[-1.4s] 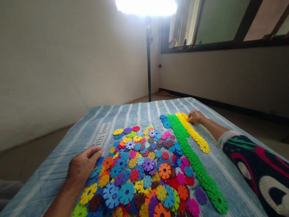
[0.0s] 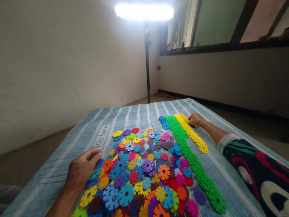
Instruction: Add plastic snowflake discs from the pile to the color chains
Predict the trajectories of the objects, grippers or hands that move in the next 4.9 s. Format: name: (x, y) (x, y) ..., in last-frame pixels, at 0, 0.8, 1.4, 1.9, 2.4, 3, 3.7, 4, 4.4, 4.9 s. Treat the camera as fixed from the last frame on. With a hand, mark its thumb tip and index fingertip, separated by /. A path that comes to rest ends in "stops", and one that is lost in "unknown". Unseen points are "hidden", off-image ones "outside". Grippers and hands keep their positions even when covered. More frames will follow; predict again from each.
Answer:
left hand: (100, 154)/(100, 153) (102, 155)/(102, 153) (104, 156)/(104, 153) (124, 157)/(127, 154) (132, 167)/(137, 164) (125, 167)/(129, 166) (139, 161)/(142, 166) (147, 156)/(153, 155) (151, 159)/(157, 155) (150, 157)/(154, 150)
right hand: (187, 123)/(188, 122) (172, 168)/(171, 167) outside outside outside outside outside outside outside outside

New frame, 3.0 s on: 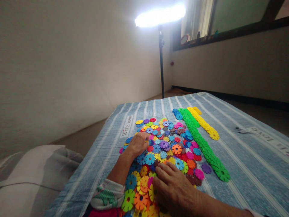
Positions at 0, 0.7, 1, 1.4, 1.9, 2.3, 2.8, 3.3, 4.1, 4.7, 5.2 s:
small yellow snowflake disc: hidden hidden hidden (168, 137) (167, 136) (168, 137) (165, 135) (164, 152) (167, 151) (200, 115) (201, 113)
left hand: (145, 143)/(148, 143) (156, 138)/(158, 142) (162, 137)/(166, 137) (165, 139)/(169, 137) (164, 138)/(167, 134) (164, 139)/(166, 136) (163, 139)/(164, 139) (164, 153)/(163, 153) (166, 153)/(167, 156) unknown
right hand: (154, 196)/(153, 186) (154, 195)/(155, 186) (152, 196)/(156, 187) (152, 194)/(154, 186) (151, 195)/(154, 185) (150, 195)/(153, 184) (151, 193)/(154, 186) (167, 155)/(166, 152) (167, 152)/(166, 156) (200, 115)/(199, 118) (200, 113)/(201, 114)

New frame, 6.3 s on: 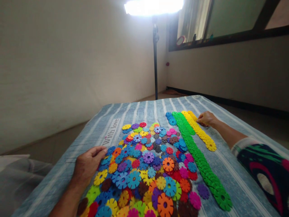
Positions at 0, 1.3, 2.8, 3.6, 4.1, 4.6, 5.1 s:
left hand: (107, 151)/(106, 150) (107, 153)/(108, 152) (138, 170)/(141, 168) (128, 168)/(131, 166) (123, 162)/(126, 161) (119, 163)/(124, 161) (122, 168)/(126, 166)
right hand: (196, 122)/(198, 123) (163, 210)/outside outside outside stops

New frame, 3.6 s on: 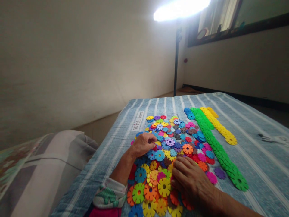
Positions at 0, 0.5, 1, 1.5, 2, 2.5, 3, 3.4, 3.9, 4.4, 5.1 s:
small yellow snowflake disc: hidden hidden hidden hidden hidden (151, 146) (152, 145) (152, 143) (147, 133) (145, 132) (148, 132)
left hand: (153, 145)/(155, 144) (149, 141)/(151, 141) (146, 141)/(150, 140) (149, 145)/(151, 144) (154, 140)/(155, 140) (149, 146)/(150, 147) (149, 146)/(149, 148) (153, 144)/(150, 146) (147, 134)/(146, 137) (145, 133)/(143, 135) (147, 134)/(147, 136)
right hand: (172, 178)/(173, 179) (173, 178)/(173, 179) (173, 178)/(173, 180) (172, 178)/(173, 180) (173, 178)/(174, 180) (173, 178)/(174, 180) (173, 177)/(173, 179) (173, 177)/(174, 180) (162, 174)/(158, 168) (173, 155)/(172, 154) (169, 149)/(170, 149)

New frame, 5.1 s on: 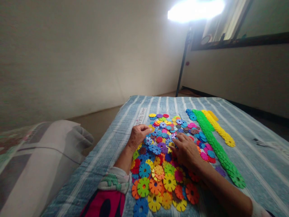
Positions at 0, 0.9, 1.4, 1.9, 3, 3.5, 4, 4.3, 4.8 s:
small yellow snowflake disc: (153, 128) (168, 138) (175, 140) (177, 138) (217, 117) (216, 116) (217, 118) stops
small yellow snowflake disc: (172, 145) (172, 141) (174, 141) (174, 139) (216, 118) (215, 117) (215, 118) (215, 118) hidden
left hand: (152, 130)/(151, 132) (167, 138)/(165, 141) (173, 141)/(172, 144) (173, 139)/(173, 143) (148, 126)/(146, 126) (149, 127)/(147, 127) (148, 127)/(147, 128) (149, 127)/(147, 128) (150, 128)/(149, 130)
right hand: (172, 146)/(173, 146) (173, 141)/(175, 144) (173, 139)/(176, 142) (177, 140)/(175, 140) (215, 119)/(214, 117) (213, 114)/(213, 113) unknown

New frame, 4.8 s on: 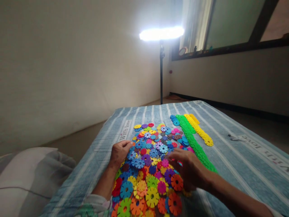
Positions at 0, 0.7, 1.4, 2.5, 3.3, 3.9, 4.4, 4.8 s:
left hand: (133, 143)/(133, 145) (138, 146)/(139, 148) (145, 150)/(146, 154) (146, 157)/(149, 156) (139, 150)/(142, 149) (147, 152)/(148, 152) (145, 151)/(147, 151) (143, 152)/(147, 152)
right hand: (171, 160)/(171, 167) (150, 195)/(151, 188) (148, 203)/(151, 197) (151, 192)/(155, 185) (155, 187)/(157, 181) (155, 185)/(157, 178) (157, 181)/(158, 172) (158, 181)/(158, 172)

